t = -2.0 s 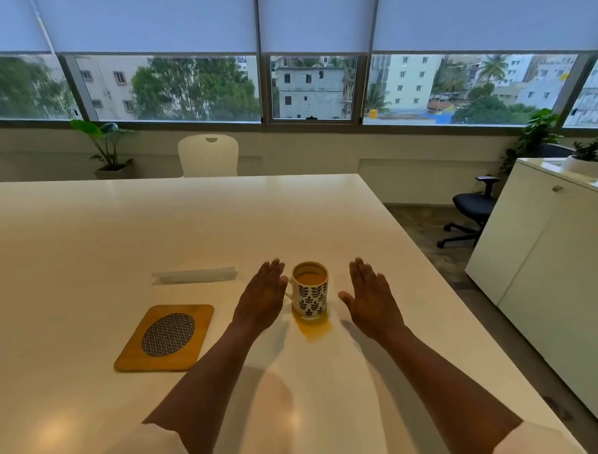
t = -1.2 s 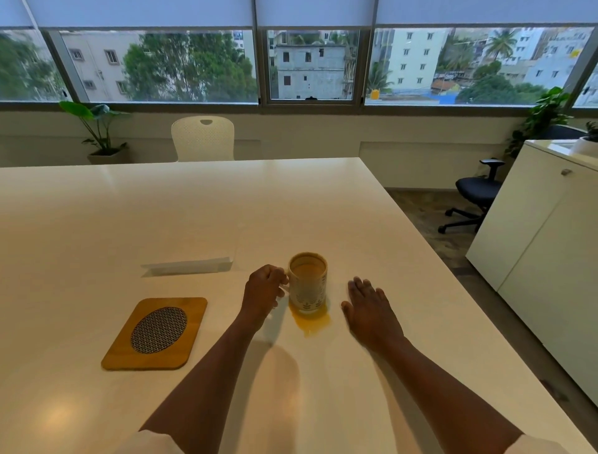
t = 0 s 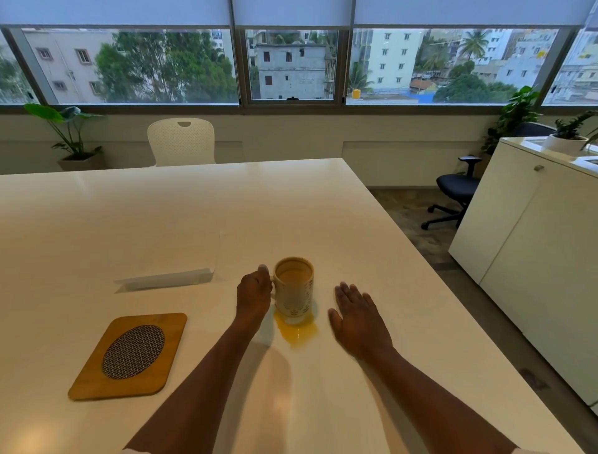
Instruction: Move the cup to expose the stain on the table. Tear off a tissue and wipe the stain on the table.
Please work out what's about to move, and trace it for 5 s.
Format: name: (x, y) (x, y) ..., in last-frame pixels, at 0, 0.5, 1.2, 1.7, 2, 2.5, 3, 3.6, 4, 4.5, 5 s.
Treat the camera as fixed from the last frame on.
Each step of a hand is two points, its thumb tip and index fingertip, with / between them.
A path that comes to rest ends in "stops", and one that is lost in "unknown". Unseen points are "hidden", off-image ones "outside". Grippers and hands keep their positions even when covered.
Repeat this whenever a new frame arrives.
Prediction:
leaf-patterned mug: (293, 289) (299, 260) (313, 238) stops
white paper tissue: (166, 272) (166, 272) (166, 272) (166, 272) (166, 272) (166, 272) (166, 272) (166, 272) (150, 276) (145, 276) (191, 266)
left hand: (260, 264)/(271, 290) (267, 239)/(279, 262) (284, 221)/(295, 238) (290, 221)/(297, 236) (289, 223)/(297, 237) (287, 219)/(292, 236) (240, 247)/(241, 249) (206, 267)/(202, 260) (202, 284)/(199, 281) (189, 279)/(194, 269) (178, 253)/(189, 230)

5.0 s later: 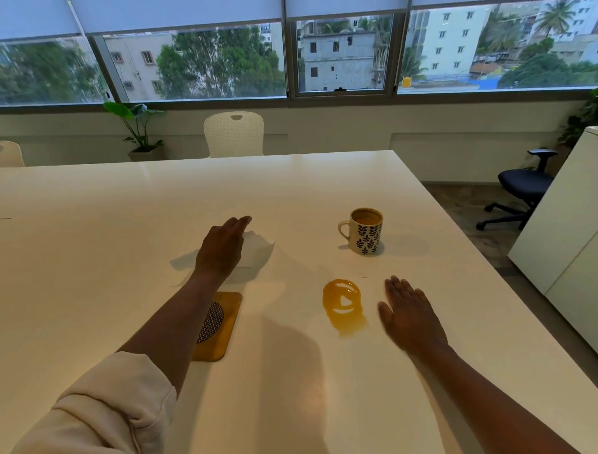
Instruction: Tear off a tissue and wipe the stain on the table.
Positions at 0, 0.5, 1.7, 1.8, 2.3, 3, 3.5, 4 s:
white paper tissue: (245, 251) (252, 229) (295, 282) (299, 283) (314, 278) (330, 286) (378, 238) (418, 293)
left hand: (236, 238)/(246, 216) (243, 222)/(250, 208) (278, 241)/(270, 227) (279, 241)/(270, 228) (298, 261)/(290, 258) (318, 276)/(314, 261) (285, 305)/(278, 283) (284, 305)/(279, 281)
right hand: (383, 300)/(390, 277) (382, 300)/(390, 277) (294, 274)/(304, 253) (299, 273)/(311, 252) (316, 272)/(333, 247) (341, 279)/(345, 266) (396, 248)/(385, 237) (390, 295)/(387, 276)

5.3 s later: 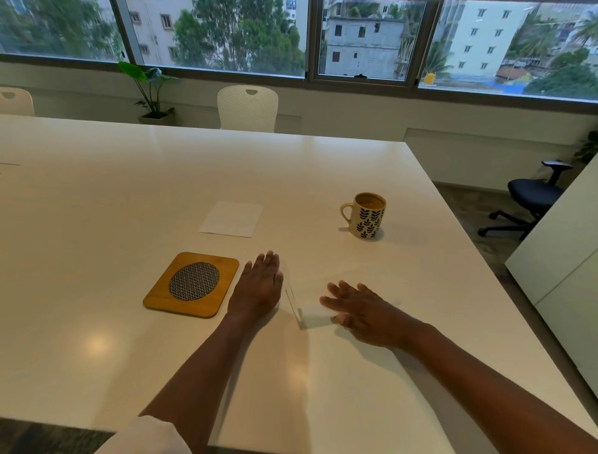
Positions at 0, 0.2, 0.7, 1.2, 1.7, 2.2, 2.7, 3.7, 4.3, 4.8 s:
white paper tissue: (324, 298) (325, 295) (322, 295) (332, 305) (373, 287) (308, 298) (346, 308) (373, 295) (371, 290) (370, 286)
right hand: (338, 312)/(322, 295) (339, 283)/(343, 260) (305, 292)/(343, 269) (329, 300)/(335, 274) (373, 273)/(381, 256) (294, 296)/(299, 274) (349, 306)/(347, 308) (377, 297)/(376, 280) (278, 346)/(295, 303) (366, 290)/(375, 265)

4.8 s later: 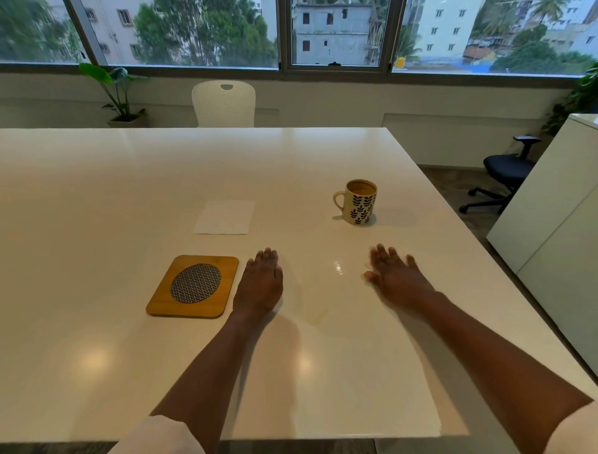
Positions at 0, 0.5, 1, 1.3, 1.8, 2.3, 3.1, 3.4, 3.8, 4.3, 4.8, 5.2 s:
white paper tissue: (370, 270) (374, 260) (304, 318) (366, 320) (370, 263) (368, 266) (335, 323) (412, 283) (399, 272) (386, 259) (373, 248) (362, 281)
left hand: (276, 265)/(273, 250) (274, 266)/(271, 248) (274, 267)/(273, 249) (273, 267)/(271, 249) (275, 266)/(272, 250) (275, 267)/(272, 249) (278, 270)/(274, 250) (279, 270)/(274, 249) (278, 271)/(274, 250) (289, 263)/(274, 250) (290, 266)/(274, 250) (280, 263)/(274, 250)
right hand: (367, 273)/(373, 248) (376, 262)/(380, 268) (310, 310)/(293, 311) (383, 316)/(362, 320) (376, 261)/(366, 251) (371, 266)/(374, 270) (343, 343)/(327, 326) (417, 300)/(404, 286) (375, 267)/(381, 255) (293, 280)/(293, 258) (381, 258)/(373, 256) (325, 293)/(317, 293)

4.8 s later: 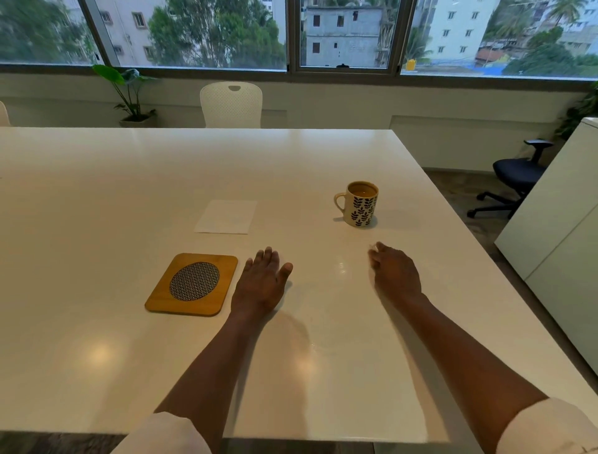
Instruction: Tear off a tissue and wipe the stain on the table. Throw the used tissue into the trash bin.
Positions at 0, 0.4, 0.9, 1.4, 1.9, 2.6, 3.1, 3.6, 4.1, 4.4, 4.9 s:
white paper tissue: (373, 251) (359, 284) (337, 340) (374, 279) (312, 298) (486, 309) outside outside (582, 431) (556, 434) hidden
left hand: (287, 267)/(273, 250) (279, 264)/(273, 250) (274, 265)/(272, 252) (277, 267)/(274, 252) (287, 269)/(285, 258) (479, 312)/(483, 300) outside outside (571, 440)/(558, 418) (551, 436)/(530, 407) (578, 418)/(556, 391)
right hand: (380, 261)/(373, 259) (322, 295)/(314, 295) (345, 344)/(333, 348) (381, 286)/(374, 293) (322, 304)/(314, 298) (495, 314)/(491, 307) outside outside (592, 437)/(588, 430) (582, 431)/(579, 416) (597, 414)/(593, 407)

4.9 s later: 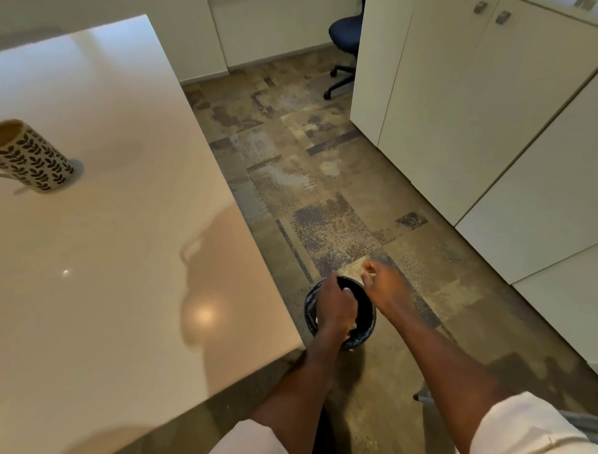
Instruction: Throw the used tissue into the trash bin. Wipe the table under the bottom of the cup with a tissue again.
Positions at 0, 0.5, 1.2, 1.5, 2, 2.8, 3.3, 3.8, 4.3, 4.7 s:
left hand: (343, 287)/(332, 268) (352, 240)/(330, 207) (136, 212)/(105, 179) (11, 245)/outside outside outside outside outside outside outside
right hand: (363, 271)/(363, 266) (353, 204)/(355, 198) (187, 167)/(179, 152) (78, 200)/(67, 189) outside outside outside outside outside outside

